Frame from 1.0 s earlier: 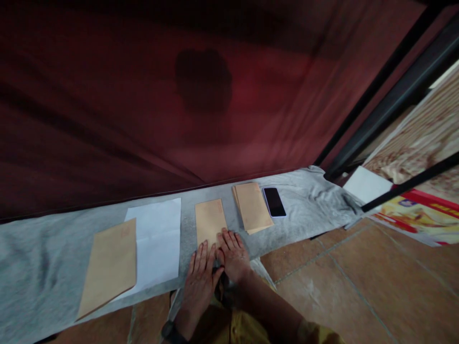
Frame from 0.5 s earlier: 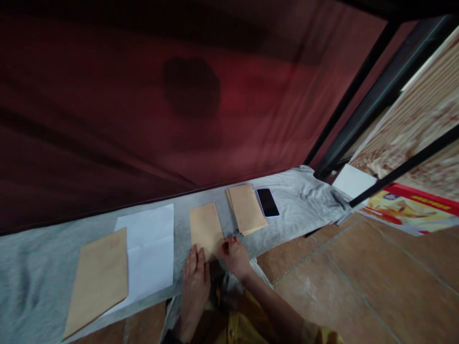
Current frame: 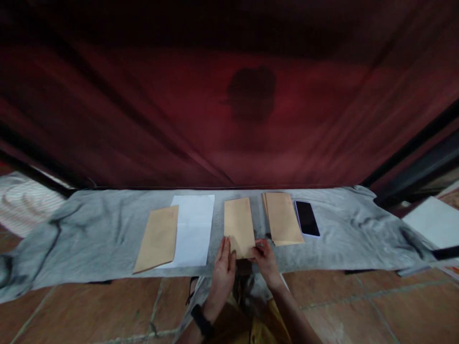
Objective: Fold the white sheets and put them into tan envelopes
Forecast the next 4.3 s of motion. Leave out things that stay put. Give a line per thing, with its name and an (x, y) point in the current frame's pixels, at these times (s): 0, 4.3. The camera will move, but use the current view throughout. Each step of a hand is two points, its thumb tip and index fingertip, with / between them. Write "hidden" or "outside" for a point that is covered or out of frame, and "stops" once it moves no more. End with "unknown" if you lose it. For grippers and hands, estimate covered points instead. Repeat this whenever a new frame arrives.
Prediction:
tan envelope: (240, 227) (282, 213)
left hand: (232, 255)/(229, 241) (280, 237)/(275, 223)
right hand: (252, 248)/(256, 245) (297, 245)/(290, 241)

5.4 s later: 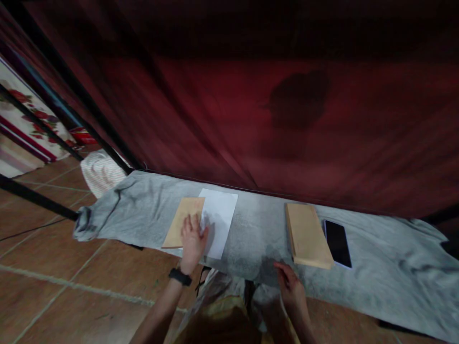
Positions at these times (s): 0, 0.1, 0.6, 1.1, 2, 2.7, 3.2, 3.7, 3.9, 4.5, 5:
white sheet of paper: (215, 223) (215, 223) (211, 222) (243, 233) (253, 233) (253, 233) (251, 235) (248, 220) (258, 180) (246, 226) (246, 234)
left hand: (206, 227)/(197, 216) (187, 225)/(172, 218) (177, 229)/(164, 220) (174, 227)/(169, 217) (248, 244)/(245, 228) (243, 242)/(253, 233) (240, 222)/(240, 217) (243, 201)/(240, 199) (242, 170)/(239, 168) (221, 231)/(229, 229) (233, 248)/(247, 244)
right hand: (279, 273)/(273, 267) (266, 261)/(261, 255) (219, 239)/(219, 243) (262, 252)/(262, 260) (259, 246)/(261, 232) (258, 246)/(261, 232) (269, 239)/(271, 227) (274, 208)/(275, 212) (289, 181)/(288, 185) (277, 253)/(264, 238) (274, 274)/(263, 254)

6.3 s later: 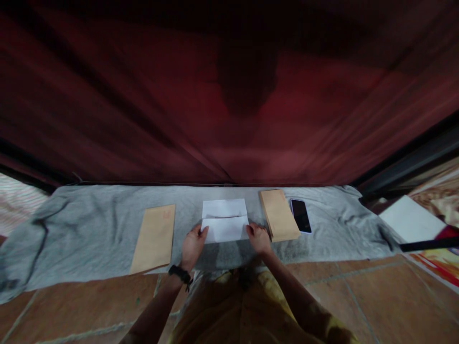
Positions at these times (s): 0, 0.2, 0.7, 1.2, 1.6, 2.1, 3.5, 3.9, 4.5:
white sheet of paper: (224, 222) (224, 221) (224, 218) (224, 218) (224, 217) (224, 213) (224, 214) (226, 224) (230, 229)
left hand: (206, 228)/(206, 232) (207, 226)/(204, 229) (228, 238)/(228, 226) (225, 235)/(227, 224) (226, 231)/(226, 221) (226, 222)/(225, 213) (209, 224)/(204, 211) (211, 228)/(211, 219) (222, 224)/(223, 213)
right hand: (248, 227)/(248, 230) (247, 225)/(248, 228) (246, 225)/(247, 226) (240, 225)/(240, 217) (232, 229)/(233, 220) (232, 221)/(232, 212) (229, 221)/(230, 210) (238, 218)/(238, 207) (245, 228)/(240, 225)

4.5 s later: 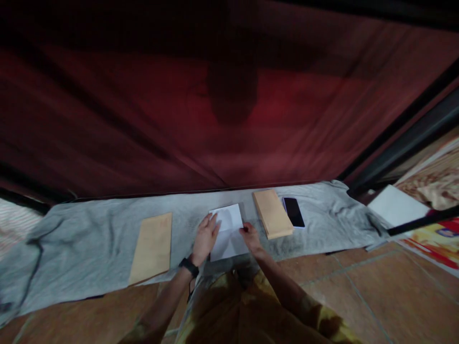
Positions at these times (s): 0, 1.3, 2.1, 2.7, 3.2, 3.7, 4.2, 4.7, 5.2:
white sheet of paper: (227, 231) (229, 234) (229, 230) (229, 232) (228, 231) (228, 225) stops
left hand: (219, 226)/(219, 216) (228, 258)/(230, 243) (227, 250)/(226, 234) (227, 261)/(229, 243) (220, 256)/(227, 245) (215, 234)/(215, 238) (219, 233)/(220, 222) (229, 241)/(227, 228) (230, 241)/(227, 228)
right hand: (242, 229)/(237, 227) (228, 221)/(225, 212) (235, 247)/(232, 235) (240, 264)/(235, 247) (241, 259)/(236, 247) (243, 231)/(242, 233) (241, 227)/(243, 228) (240, 223)/(244, 225) (235, 232)/(233, 223)

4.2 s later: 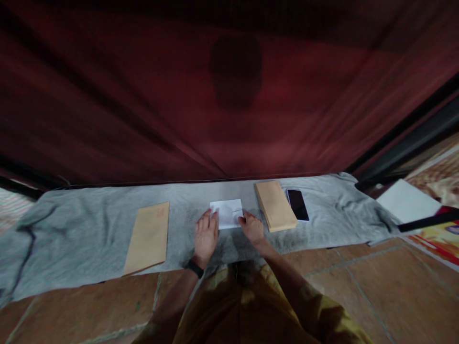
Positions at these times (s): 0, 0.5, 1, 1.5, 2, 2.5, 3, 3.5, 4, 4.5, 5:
left hand: (217, 225)/(218, 214) (228, 233)/(226, 220) (228, 233)/(226, 220) (227, 228)/(225, 216) (226, 221)/(224, 210) (226, 220)/(223, 209) (226, 232)/(226, 218) (226, 231)/(225, 216) (230, 218)/(226, 206) (220, 214)/(215, 203) (213, 213)/(210, 205)
right hand: (241, 219)/(243, 220) (240, 214)/(244, 217) (234, 224)/(232, 214) (232, 224)/(230, 215) (231, 218)/(230, 209) (231, 218)/(230, 207) (221, 217)/(220, 207) (228, 215)/(229, 204) (235, 214)/(233, 203) stops

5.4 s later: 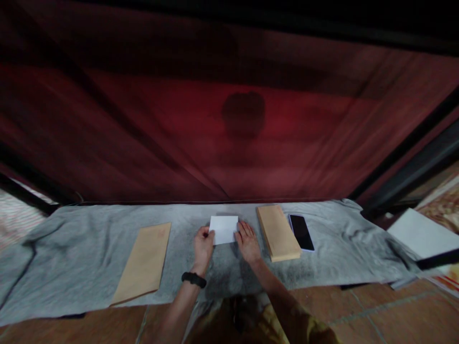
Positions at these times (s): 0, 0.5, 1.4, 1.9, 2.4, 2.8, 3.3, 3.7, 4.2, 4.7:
white sheet of paper: (224, 229) (226, 243) (234, 243) (234, 246) (232, 246) (232, 245) (232, 239) (233, 252) stops
left hand: (212, 231)/(214, 231) (238, 271)/(242, 266) (222, 259)/(228, 244) (223, 258)/(220, 243) (243, 273)/(244, 258) (240, 268)/(245, 257) (211, 252)/(214, 249) (219, 261)/(218, 261) (216, 266)/(216, 264) (232, 263)/(227, 247)
right hand: (238, 234)/(238, 224) (237, 240)/(232, 239) (229, 260)/(229, 246) (240, 263)/(249, 246) (251, 263)/(249, 250) (251, 263)/(250, 250) (260, 251)/(251, 244) (251, 255)/(249, 256) (234, 260)/(231, 247) (237, 262)/(232, 247)

